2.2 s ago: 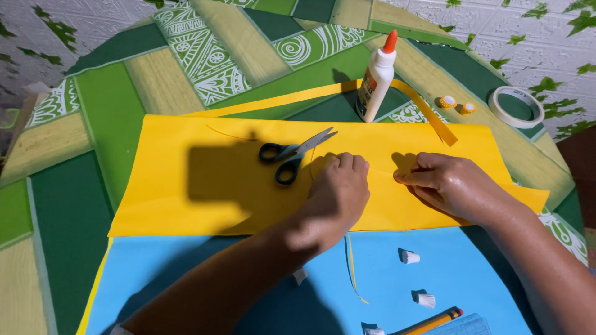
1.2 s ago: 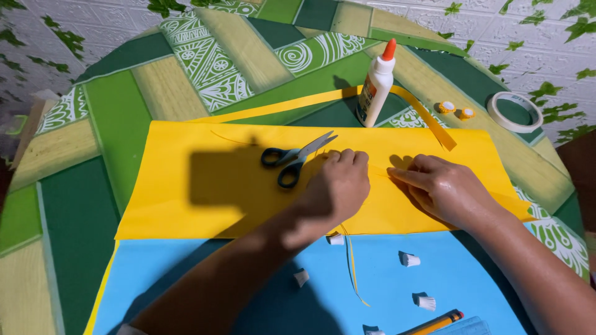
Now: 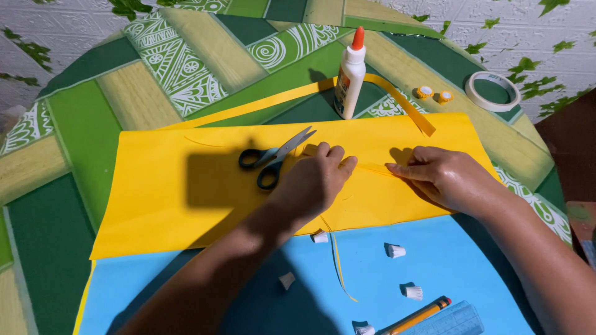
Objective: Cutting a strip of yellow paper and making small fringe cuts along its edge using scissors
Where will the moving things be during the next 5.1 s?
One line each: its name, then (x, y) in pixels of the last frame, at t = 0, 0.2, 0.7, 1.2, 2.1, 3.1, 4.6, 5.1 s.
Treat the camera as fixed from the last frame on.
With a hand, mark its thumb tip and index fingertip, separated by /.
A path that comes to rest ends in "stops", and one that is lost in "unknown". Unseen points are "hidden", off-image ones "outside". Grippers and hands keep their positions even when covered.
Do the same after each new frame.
left hand: (331, 171)/(344, 168) (332, 171)/(344, 167) (331, 171)/(344, 169) (330, 171)/(343, 169) (319, 151)/(321, 150) (339, 156)/(339, 153) (334, 166)/(346, 165) (337, 167)/(350, 162)
right hand: (406, 180)/(386, 167) (406, 182)/(387, 168) (402, 183)/(386, 171) (401, 183)/(386, 171) (405, 182)/(387, 170) (388, 172)/(381, 160) (403, 177)/(389, 164) (406, 178)/(389, 164)

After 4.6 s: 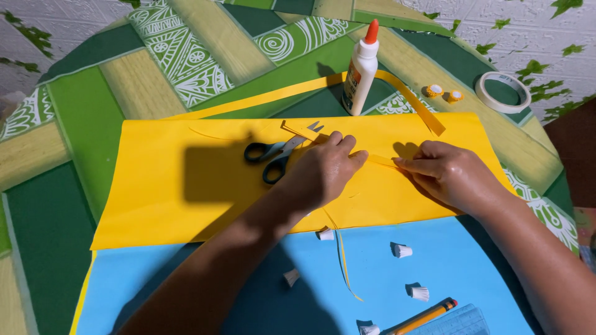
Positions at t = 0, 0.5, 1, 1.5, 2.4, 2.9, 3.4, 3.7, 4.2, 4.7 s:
left hand: (341, 162)/(354, 162) (344, 164)/(358, 159) (338, 163)/(352, 162) (349, 165)/(366, 158) (358, 169)/(364, 168) (358, 170)/(369, 165) (357, 171)/(367, 168) (357, 171)/(368, 167) (359, 171)/(366, 170) (365, 171)/(367, 168)
right hand: (410, 175)/(396, 162) (413, 177)/(396, 163) (411, 177)/(397, 164) (410, 176)/(396, 165) (396, 175)/(392, 165) (406, 178)/(392, 165) (405, 179)/(393, 168) (404, 179)/(392, 169) (404, 179)/(392, 170) (401, 183)/(394, 174)

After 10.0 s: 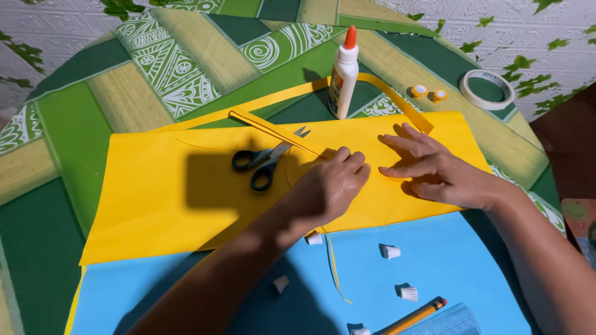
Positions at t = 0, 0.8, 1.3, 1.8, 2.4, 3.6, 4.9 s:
folded yellow paper strip: (373, 170) (383, 175) (384, 175) (384, 176) (384, 175) (350, 156) (476, 43)
left hand: (352, 175)/(357, 179) (356, 180)/(364, 182) (355, 184)/(366, 180) (353, 186)/(366, 179) (359, 176)/(366, 179) (330, 159)/(334, 155) (254, 160)/(255, 153)
right hand: (408, 188)/(379, 176) (399, 182)/(397, 174) (403, 186)/(398, 179) (405, 187)/(399, 180) (412, 189)/(389, 176) (389, 182)/(377, 181) (415, 156)/(460, 91)

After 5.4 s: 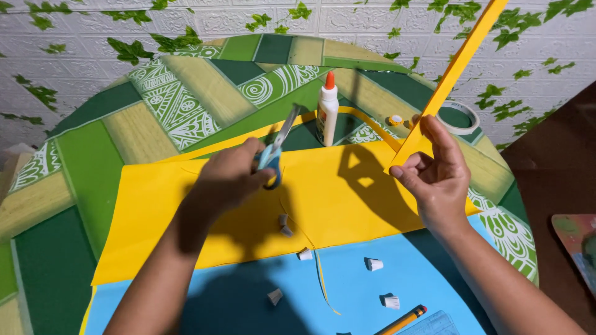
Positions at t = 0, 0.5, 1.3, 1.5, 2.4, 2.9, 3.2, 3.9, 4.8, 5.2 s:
blue-handled scissors: (275, 149) (362, 185) (371, 194) (372, 193) (375, 192) (377, 194) (348, 176) (364, 190) (310, 149) (339, 162)
folded yellow paper strip: (449, 82) (450, 87) (449, 93) (445, 93) (444, 95) (445, 95) (425, 94) (449, 113) (440, 144) (468, 177)
left hand: (271, 176)/(263, 156) (366, 218)/(354, 193) (364, 230)/(358, 196) (364, 229)/(359, 195) (366, 226)/(365, 199) (366, 222)/(369, 216) (369, 205)/(349, 186) (363, 220)/(355, 194) (318, 182)/(311, 159) (342, 192)/(340, 162)
right hand: (393, 170)/(432, 119) (395, 166)/(419, 132) (392, 173)/(422, 131) (391, 174)/(419, 131) (391, 172)/(420, 130) (392, 171)/(422, 130) (394, 165)/(406, 143) (432, 148)/(456, 117) (519, 119)/(545, 106) (350, 196)/(353, 175)

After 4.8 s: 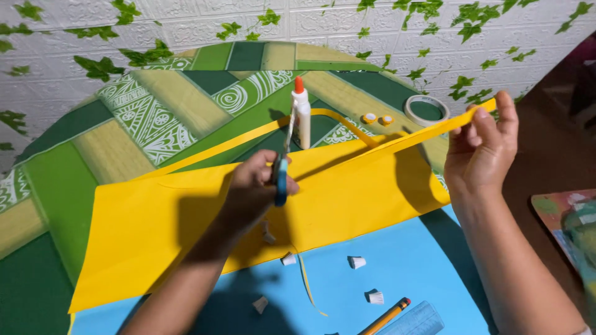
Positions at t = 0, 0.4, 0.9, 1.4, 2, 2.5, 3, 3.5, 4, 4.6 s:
blue-handled scissors: (284, 156) (312, 168) (331, 188) (344, 193) stops
folded yellow paper strip: (410, 140) (435, 171) (452, 187) (448, 188) (446, 183) (444, 182) (445, 184) (444, 184) stops
left hand: (294, 189)/(286, 166) (318, 197)/(313, 167) (348, 216)/(332, 198) (356, 228)/(337, 212) (344, 227)/(337, 210) (341, 223)/(333, 214) (341, 224)/(333, 221) (338, 221)/(332, 222) (349, 229)/(330, 222) (343, 227)/(331, 222)
right hand: (478, 112)/(501, 97) (327, 200)/(328, 178) (366, 167)/(371, 157) (361, 174)/(369, 163) stops

